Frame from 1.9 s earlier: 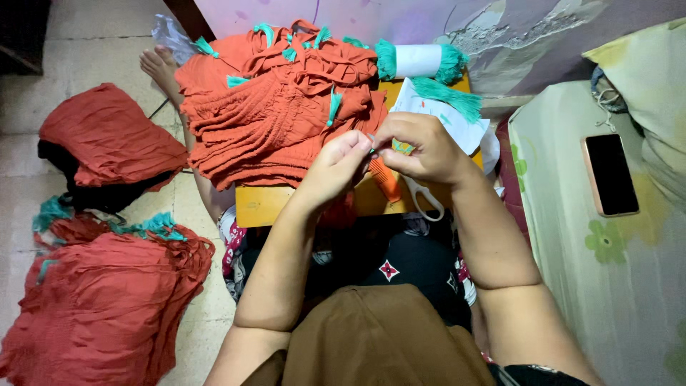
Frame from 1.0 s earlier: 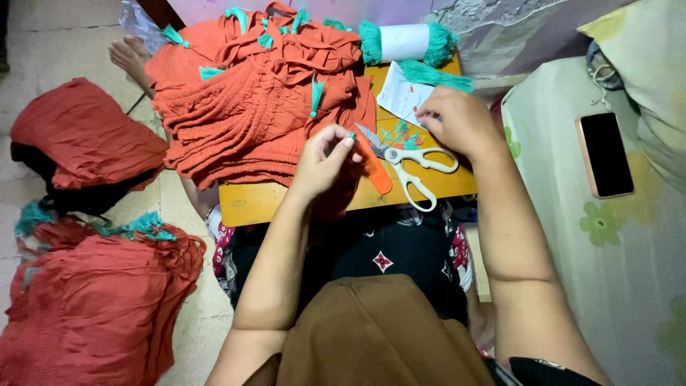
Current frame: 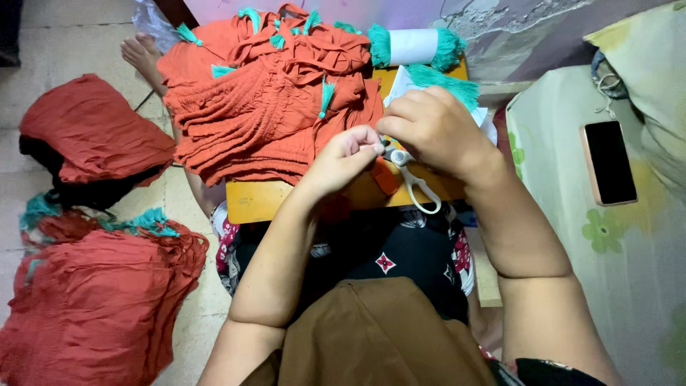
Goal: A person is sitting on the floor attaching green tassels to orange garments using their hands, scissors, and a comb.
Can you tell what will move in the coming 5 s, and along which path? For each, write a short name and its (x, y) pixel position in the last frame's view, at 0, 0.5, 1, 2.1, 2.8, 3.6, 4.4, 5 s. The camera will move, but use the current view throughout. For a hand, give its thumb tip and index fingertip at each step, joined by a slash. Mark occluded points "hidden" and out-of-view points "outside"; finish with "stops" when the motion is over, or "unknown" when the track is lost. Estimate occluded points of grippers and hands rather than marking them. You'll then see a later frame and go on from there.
small green tassel: (383, 142) (375, 136) (377, 138) (349, 115) (351, 121) (350, 117) (362, 119) (362, 122)
thin tying thread: hidden hidden hidden hidden (352, 132) (357, 134) (366, 131) (368, 132)
left hand: (379, 148)/(380, 149) (371, 137)/(373, 143) (373, 138)/(371, 141) (344, 115)/(349, 121) (348, 119)/(352, 126) (344, 116)/(350, 120) (358, 118)/(362, 126) (357, 121)/(362, 128)
right hand: (388, 120)/(387, 130) (380, 134)/(373, 132) (391, 153)/(379, 149) (367, 121)/(367, 94) (372, 127)/(360, 130) (377, 138)/(361, 143) (376, 137)/(367, 144) (379, 131)/(369, 133)

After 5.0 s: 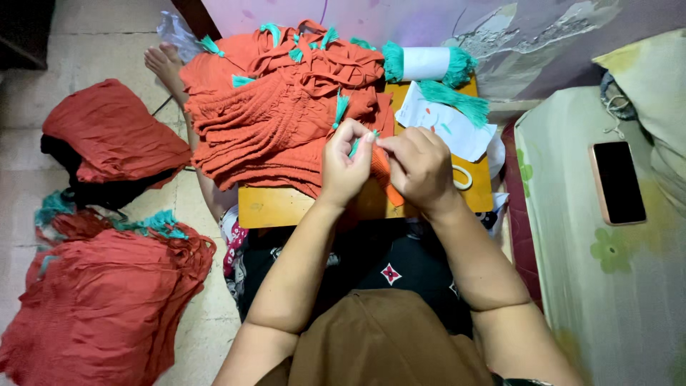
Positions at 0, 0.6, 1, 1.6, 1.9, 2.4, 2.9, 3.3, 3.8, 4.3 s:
small green tassel: (373, 134) (378, 131) (377, 135) (373, 130) (370, 139) (365, 152) (363, 150) (351, 155) (371, 164) (366, 159)
left hand: (368, 132)/(372, 140) (369, 131)/(375, 142) (371, 134)/(376, 139) (370, 132)/(367, 136) (369, 132)/(376, 130) (371, 148)/(373, 150) (370, 145)/(370, 149) (372, 152)/(366, 154) (376, 157)/(379, 161) (372, 151)/(370, 157)
right hand: (389, 144)/(380, 145) (385, 140)/(382, 138) (383, 129)/(384, 133) (381, 124)/(379, 129) (380, 137)/(377, 138) (384, 125)/(379, 120) (374, 147)/(373, 145) (374, 154)/(373, 155) (384, 148)/(382, 151) (375, 154)/(377, 152)

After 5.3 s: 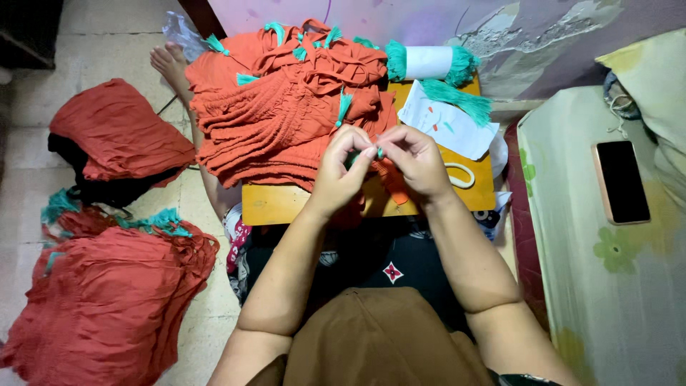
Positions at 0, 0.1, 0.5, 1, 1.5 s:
small green tassel: (377, 152) (373, 147) (369, 152) (369, 133) (367, 150)
left hand: (374, 148)/(368, 155) (363, 142)/(360, 152) (358, 139)/(364, 147) (365, 138)/(368, 137) (360, 145)/(363, 146)
right hand: (381, 145)/(379, 147) (385, 142)/(383, 142) (381, 136)/(385, 143) (371, 149)/(372, 150) (372, 141)/(366, 131)

